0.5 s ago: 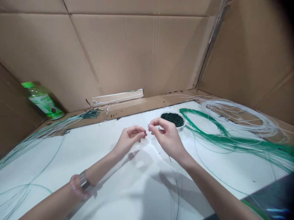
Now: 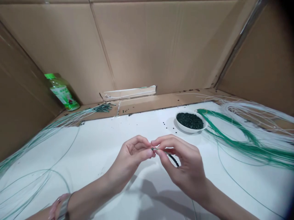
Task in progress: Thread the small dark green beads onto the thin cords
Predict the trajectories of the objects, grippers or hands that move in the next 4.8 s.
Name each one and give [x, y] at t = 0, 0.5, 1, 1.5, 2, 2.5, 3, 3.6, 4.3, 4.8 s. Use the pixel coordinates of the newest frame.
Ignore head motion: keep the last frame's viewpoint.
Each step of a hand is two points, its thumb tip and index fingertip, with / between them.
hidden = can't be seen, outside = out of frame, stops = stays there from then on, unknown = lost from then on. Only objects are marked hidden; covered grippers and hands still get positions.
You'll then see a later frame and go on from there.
thin green cord with beads: [194, 207] [176, 165] [175, 165] [173, 166] [182, 197] [179, 195] [180, 200] [183, 202] [172, 195] [177, 197]
left hand: [155, 149]/[150, 148] [154, 153]/[148, 150] [155, 153]/[148, 151] [156, 156]/[152, 153] [153, 152]/[153, 155] [149, 144]/[148, 148] [150, 147]/[149, 151] [151, 149]/[152, 152] [148, 146]/[148, 150] [149, 140]/[148, 144]
right hand: [159, 152]/[158, 154] [160, 155]/[157, 156] [159, 155]/[156, 156] [159, 156]/[153, 158] [153, 154]/[153, 160] [159, 147]/[156, 148] [158, 150]/[154, 154] [157, 150]/[154, 154] [152, 149]/[148, 150] [154, 148]/[154, 150]

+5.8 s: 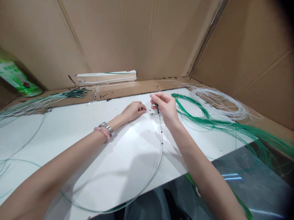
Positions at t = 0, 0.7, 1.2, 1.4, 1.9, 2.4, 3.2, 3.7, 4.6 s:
thin green cord with beads: [162, 141] [161, 144] [151, 150] [150, 150] [149, 151] [149, 151] [147, 148] [145, 149] [143, 150]
small dark green bead: hidden [138, 106] [129, 113] [129, 114] [129, 115] [129, 115] [129, 114] stops
left hand: [146, 111]/[147, 112] [139, 106]/[139, 110] [129, 113]/[127, 112] [129, 115]/[127, 113] [130, 115]/[127, 115] [129, 114]/[130, 117] stops
right hand: [151, 95]/[151, 97] [143, 103]/[144, 105] [134, 118]/[133, 118] [134, 119]/[132, 119] [134, 119]/[131, 120] [135, 120]/[131, 120] [133, 116]/[132, 119] [132, 119]/[130, 121] [133, 118]/[130, 121]

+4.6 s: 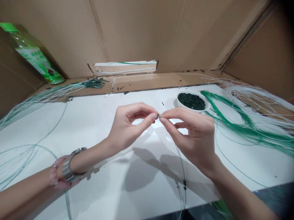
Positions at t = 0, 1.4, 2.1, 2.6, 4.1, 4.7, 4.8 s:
thin green cord with beads: [183, 171] [170, 175] [170, 176] [172, 179] [201, 158] [206, 177] [206, 177]
small dark green bead: hidden hidden hidden hidden [165, 104] [173, 111] [171, 112]
left hand: [157, 116]/[160, 119] [158, 118]/[160, 121] [159, 118]/[158, 121] [154, 119]/[154, 126] [167, 102]/[166, 104] [175, 111]/[173, 115] [173, 112]/[171, 116]
right hand: [164, 121]/[162, 124] [168, 118]/[165, 125] [162, 120]/[159, 123] [158, 124]/[156, 126] [187, 98]/[186, 101] [177, 115]/[179, 117] [176, 117]/[177, 118]

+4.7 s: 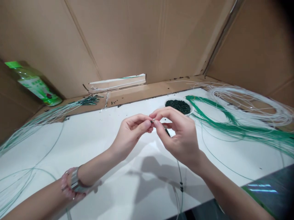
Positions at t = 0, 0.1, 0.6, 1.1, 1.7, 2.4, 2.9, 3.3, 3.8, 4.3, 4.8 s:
thin green cord with beads: [180, 174] [180, 174] [176, 174] [175, 175] [171, 172] [167, 174] [163, 177] [167, 172] [165, 174] [172, 161] [179, 155]
left hand: [153, 121]/[153, 124] [152, 121]/[153, 125] [151, 125]/[152, 127] [150, 125]/[150, 127] [149, 123]/[149, 126] [148, 122]/[148, 125] [149, 124]/[149, 127] [147, 125]/[149, 126] [147, 123]/[147, 128] [153, 112]/[153, 116] [155, 112]/[157, 111]
right hand: [156, 124]/[156, 126] [156, 125]/[156, 127] [155, 126]/[153, 128] [155, 127]/[153, 129] [151, 126]/[152, 130] [157, 122]/[154, 125] [155, 123]/[152, 129] [152, 124]/[151, 130] [151, 126]/[149, 120] [156, 116]/[155, 115] [166, 105]/[166, 106]

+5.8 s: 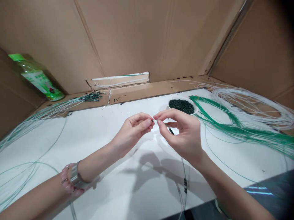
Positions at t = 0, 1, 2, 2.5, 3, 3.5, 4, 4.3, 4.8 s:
thin green cord with beads: [185, 172] [182, 172] [178, 172] [172, 168] [172, 171] [170, 169] [170, 171] [173, 173] [169, 170]
left hand: [154, 120]/[152, 122] [154, 124]/[153, 124] [152, 123]/[152, 124] [150, 122]/[150, 124] [151, 124]/[153, 126] [149, 122]/[150, 124] stops
right hand: [159, 124]/[159, 126] [158, 126]/[154, 129] [156, 127]/[156, 130] [153, 125]/[154, 130] [154, 126]/[155, 133] [155, 123]/[154, 126] [155, 125]/[153, 130] [154, 125]/[153, 129] [150, 124]/[149, 125]

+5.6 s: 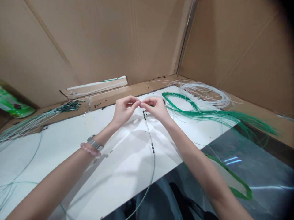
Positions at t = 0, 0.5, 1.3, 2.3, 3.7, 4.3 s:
thin green cord with beads: [152, 142] [158, 138] [151, 145] [148, 146] [147, 149] [145, 147]
left hand: [140, 102]/[140, 104] [145, 112]/[144, 112] [127, 114]/[127, 114] [127, 115]/[128, 117] [128, 116]/[129, 116] [126, 116]/[126, 118]
right hand: [140, 104]/[141, 106] [144, 99]/[145, 101] [132, 115]/[132, 116] [132, 118]/[130, 119] [133, 116]/[128, 120] [129, 116]/[130, 120]

